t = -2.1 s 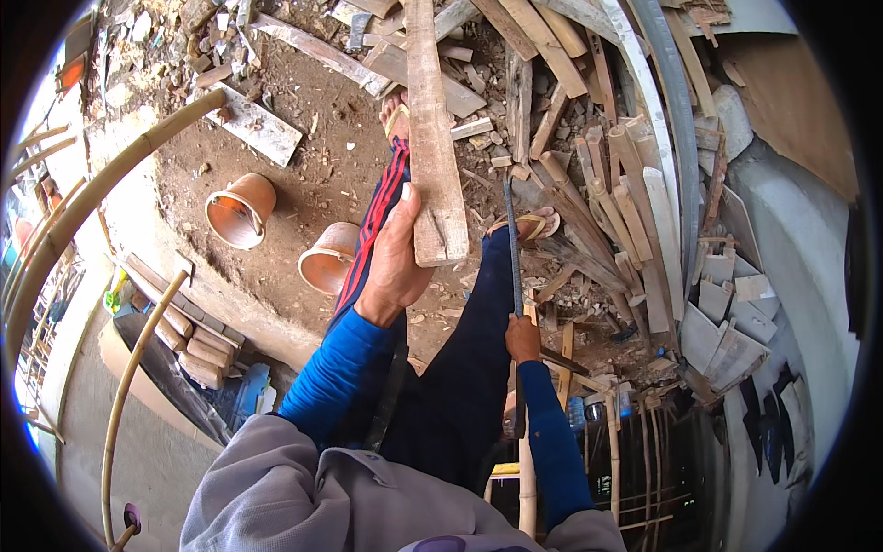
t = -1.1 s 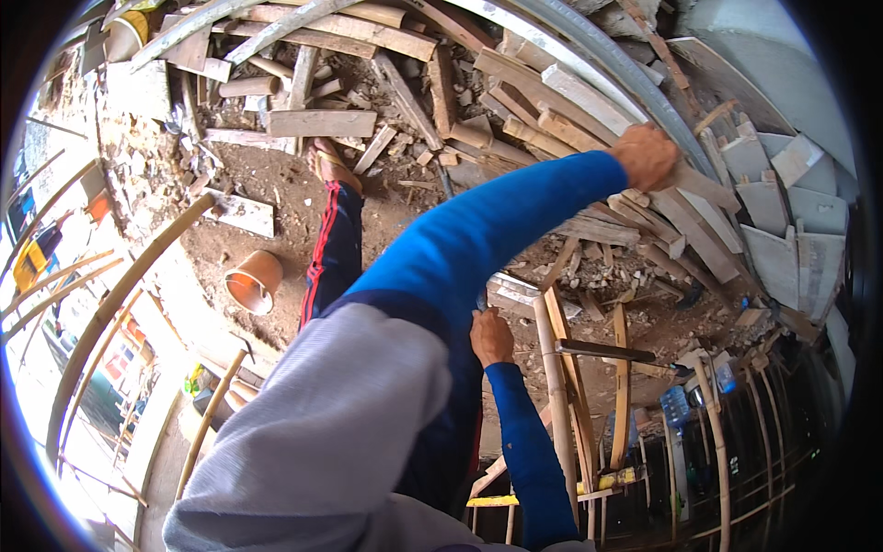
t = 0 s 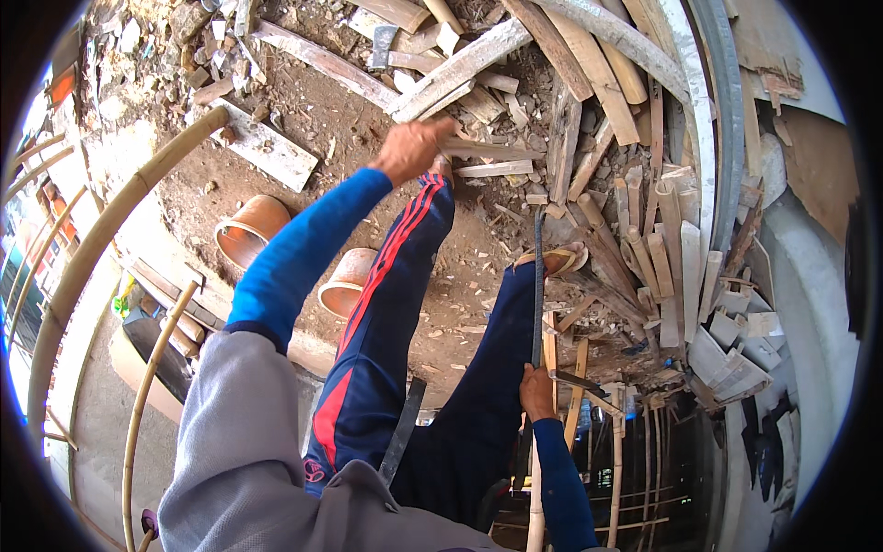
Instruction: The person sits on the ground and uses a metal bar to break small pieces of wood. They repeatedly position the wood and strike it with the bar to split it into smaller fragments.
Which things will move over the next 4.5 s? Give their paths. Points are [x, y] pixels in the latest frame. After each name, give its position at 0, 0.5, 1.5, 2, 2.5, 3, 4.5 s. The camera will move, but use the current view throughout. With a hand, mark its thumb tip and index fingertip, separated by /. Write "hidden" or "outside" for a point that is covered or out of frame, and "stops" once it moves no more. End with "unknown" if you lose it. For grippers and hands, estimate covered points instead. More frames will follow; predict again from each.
metal rebar crowbar: [538, 317] [528, 336] [526, 322] [547, 314] [562, 324] [534, 336] [554, 357]
short flat wooden board: [486, 149] [669, 306] [652, 271] stops
wooden beam with nailed crosspiece: [459, 69] [459, 69] [461, 83] [328, 143] [328, 287] [337, 289] [304, 322]
left hand: [443, 145]/[443, 132] [641, 289]/[650, 252] [416, 166]/[389, 129] [374, 232]/[368, 177] [371, 288]/[374, 279] [373, 296]/[384, 288] [318, 352]/[327, 343]
right hand: [527, 364]/[533, 374] [516, 364]/[523, 373] [513, 364]/[515, 378] [546, 349]/[550, 361] [564, 368]/[569, 367] [544, 394]/[549, 392] [556, 389]/[559, 395]

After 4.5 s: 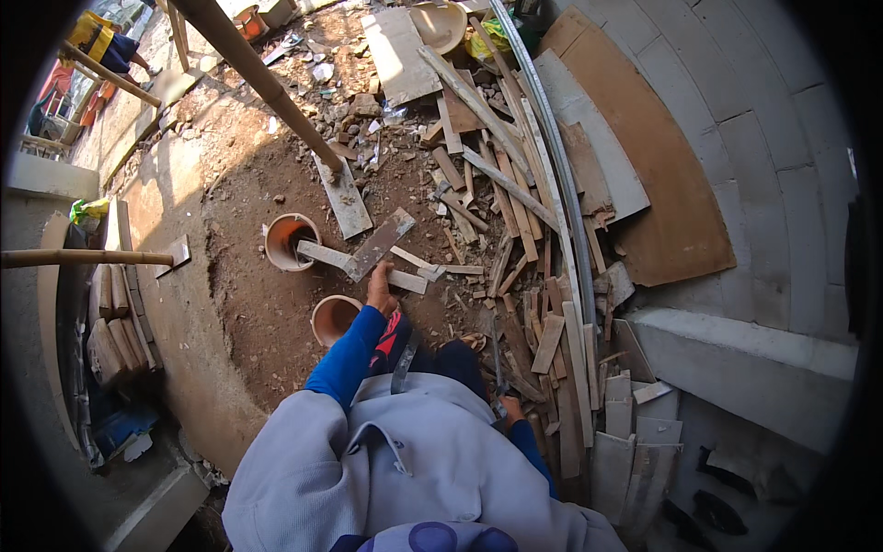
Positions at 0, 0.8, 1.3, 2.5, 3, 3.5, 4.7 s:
metal rebar crowbar: [497, 362] [482, 367] [505, 313] [473, 321] [493, 311] [500, 302] [457, 78]
wooden beam with nailed crosspiece: [363, 266] [380, 123] [400, 91] [431, 124] stops
long grey wooden plank: [510, 188] [510, 188] [510, 188] [505, 204] [505, 213] [469, 136] outside
left hand: [392, 261]/[393, 265] [407, 125]/[404, 135] [420, 120]/[391, 114] [502, 211]/[509, 204] [527, 220]/[519, 226] [468, 143]/[463, 159] outside
right hand: [497, 393]/[499, 404] [468, 407]/[467, 416] [500, 343]/[501, 353] [465, 342]/[462, 346] [481, 332]/[477, 337] [488, 334]/[490, 340] [454, 114]/[462, 125]

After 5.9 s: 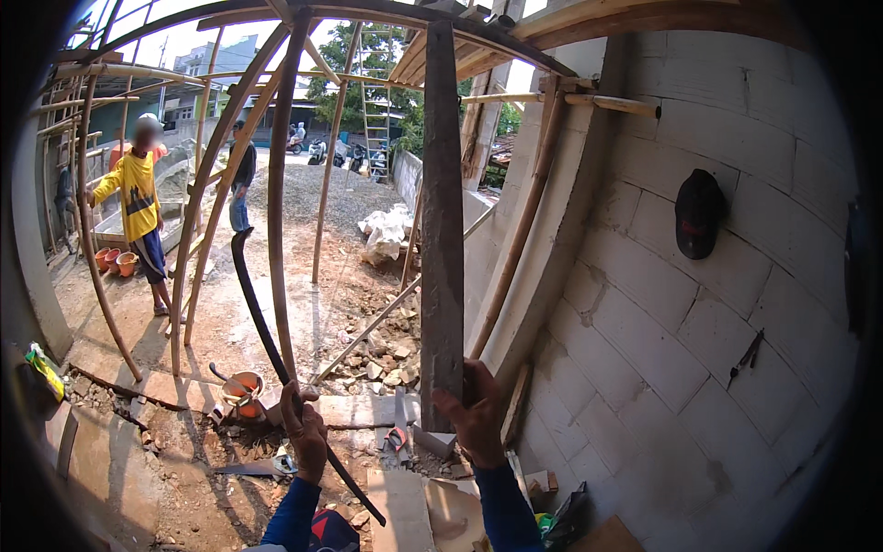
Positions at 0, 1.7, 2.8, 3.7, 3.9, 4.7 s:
metal rebar crowbar: [287, 384] [335, 304] outside outside outside outside
left hand: [308, 407]/[292, 382] [331, 309]/[324, 297] [412, 474]/[413, 476] [407, 465]/[405, 467] [414, 485]/[412, 485] [407, 548]/[408, 547]

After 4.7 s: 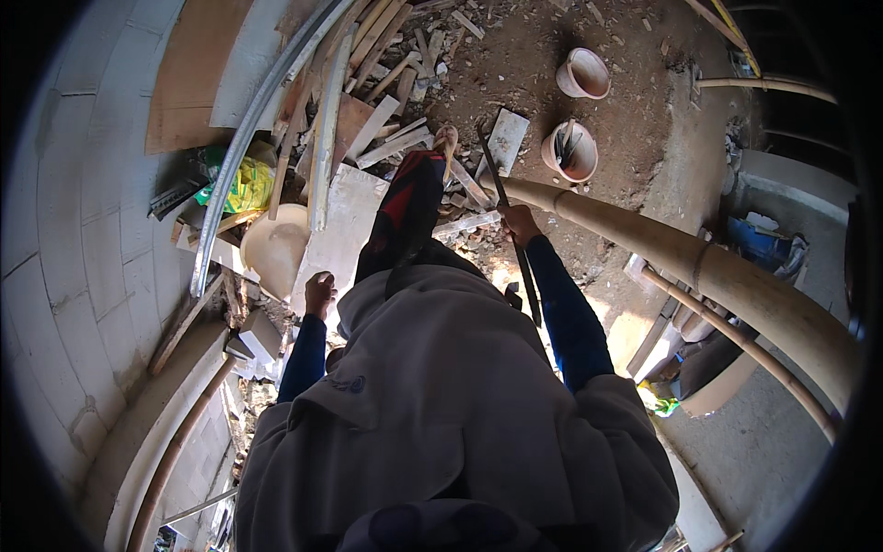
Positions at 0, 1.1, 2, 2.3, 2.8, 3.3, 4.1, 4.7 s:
metal rebar crowbar: [510, 221] [569, 11] outside outside [493, 18] stops
whitish plank with nailed end piece: [466, 182] [466, 182] [466, 182] [466, 182] [453, 160] [453, 129] [449, 68] [450, 52]
hatchet with wooden handle: hidden hidden [427, 67] [427, 67] [427, 67] [452, 52] outside outside
left hand: [332, 276]/[332, 272] [419, 86]/[416, 94] [487, 123]/[480, 132] [446, 161]/[431, 174] [445, 140]/[431, 150] [442, 98]/[432, 104] [461, 51]/[461, 55] [453, 43]/[455, 47]
right hand: [495, 206]/[499, 217] [569, 13]/[576, 12] outside outside [425, 38]/[419, 43] [472, 37]/[468, 33] outside outside

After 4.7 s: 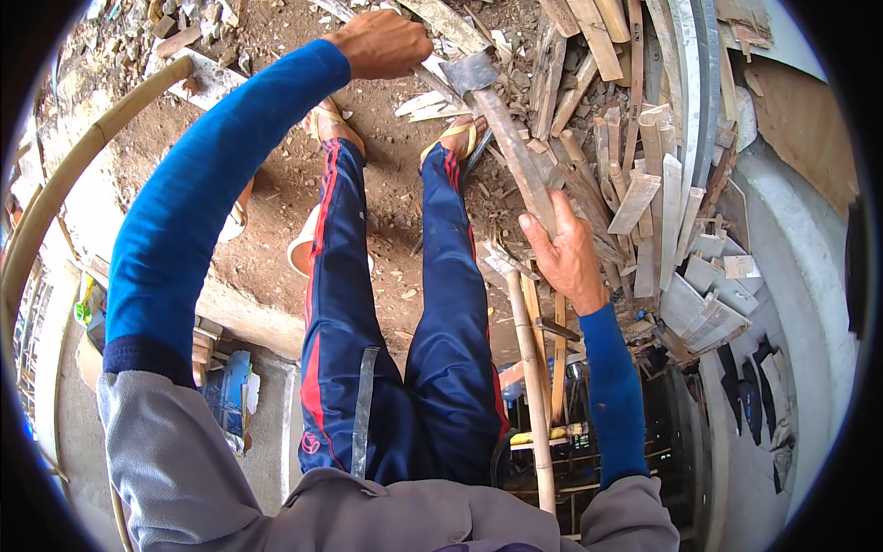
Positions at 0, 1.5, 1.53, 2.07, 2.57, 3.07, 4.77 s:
metal rebar crowbar: [473, 159] [473, 159] [473, 159] [473, 159] [473, 159] [473, 159] [512, 190]
whitish plank with nailed end piece: [373, 34] [347, 46] [342, 50] [317, 71] [300, 71] [271, 70] [312, 38]
hatchet with wooden handle: [510, 141] [570, 115] [564, 115] [510, 72] [470, 59] [500, 113] [521, 76]
left hand: [409, 55]/[396, 54] [474, 72]/[463, 69] [466, 76]/[455, 72] [410, 41]/[402, 41] [401, 32]/[384, 32] [368, 78]/[351, 69] [381, 23]/[349, 22]
right hand: [527, 217]/[539, 194] [603, 177]/[612, 159] [602, 178]/[611, 160] [550, 125]/[559, 98] [490, 119]/[505, 97] [524, 181]/[538, 161] [478, 217]/[483, 213]

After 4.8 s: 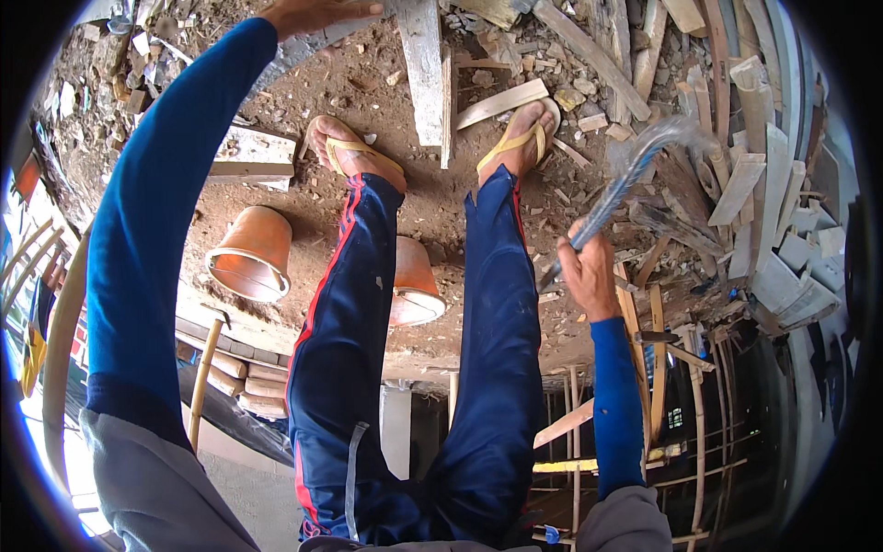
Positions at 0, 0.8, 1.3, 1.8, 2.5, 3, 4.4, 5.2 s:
metal rebar crowbar: [607, 204] [427, 142] [461, 146] [455, 131] [445, 162] [475, 116] [544, 114] [508, 107]
wooden beam with nailed crosspiece: [422, 69] [422, 69] [422, 69] [422, 69] [422, 69] [422, 69] [431, 87] [368, 89]
whitish plank with nailed end piece: [290, 55] [261, 75] [278, 121] [283, 139] [321, 91] [318, 94] [229, 113] [229, 113]
left hand: [367, 9]/[331, 21] outside/[346, 18] [392, 16]/[378, 33] [398, 22]/[380, 45] [363, 42]/[350, 61] [351, 52]/[352, 62] [419, 51]/[395, 57] [369, 40]/[349, 42]
right hand: [565, 241]/[570, 234] [525, 279]/[529, 243] [566, 314]/[584, 268] [568, 275]/[577, 221] [533, 285]/[545, 249] [541, 197]/[547, 186] [564, 189]/[574, 202] [425, 180]/[451, 154]

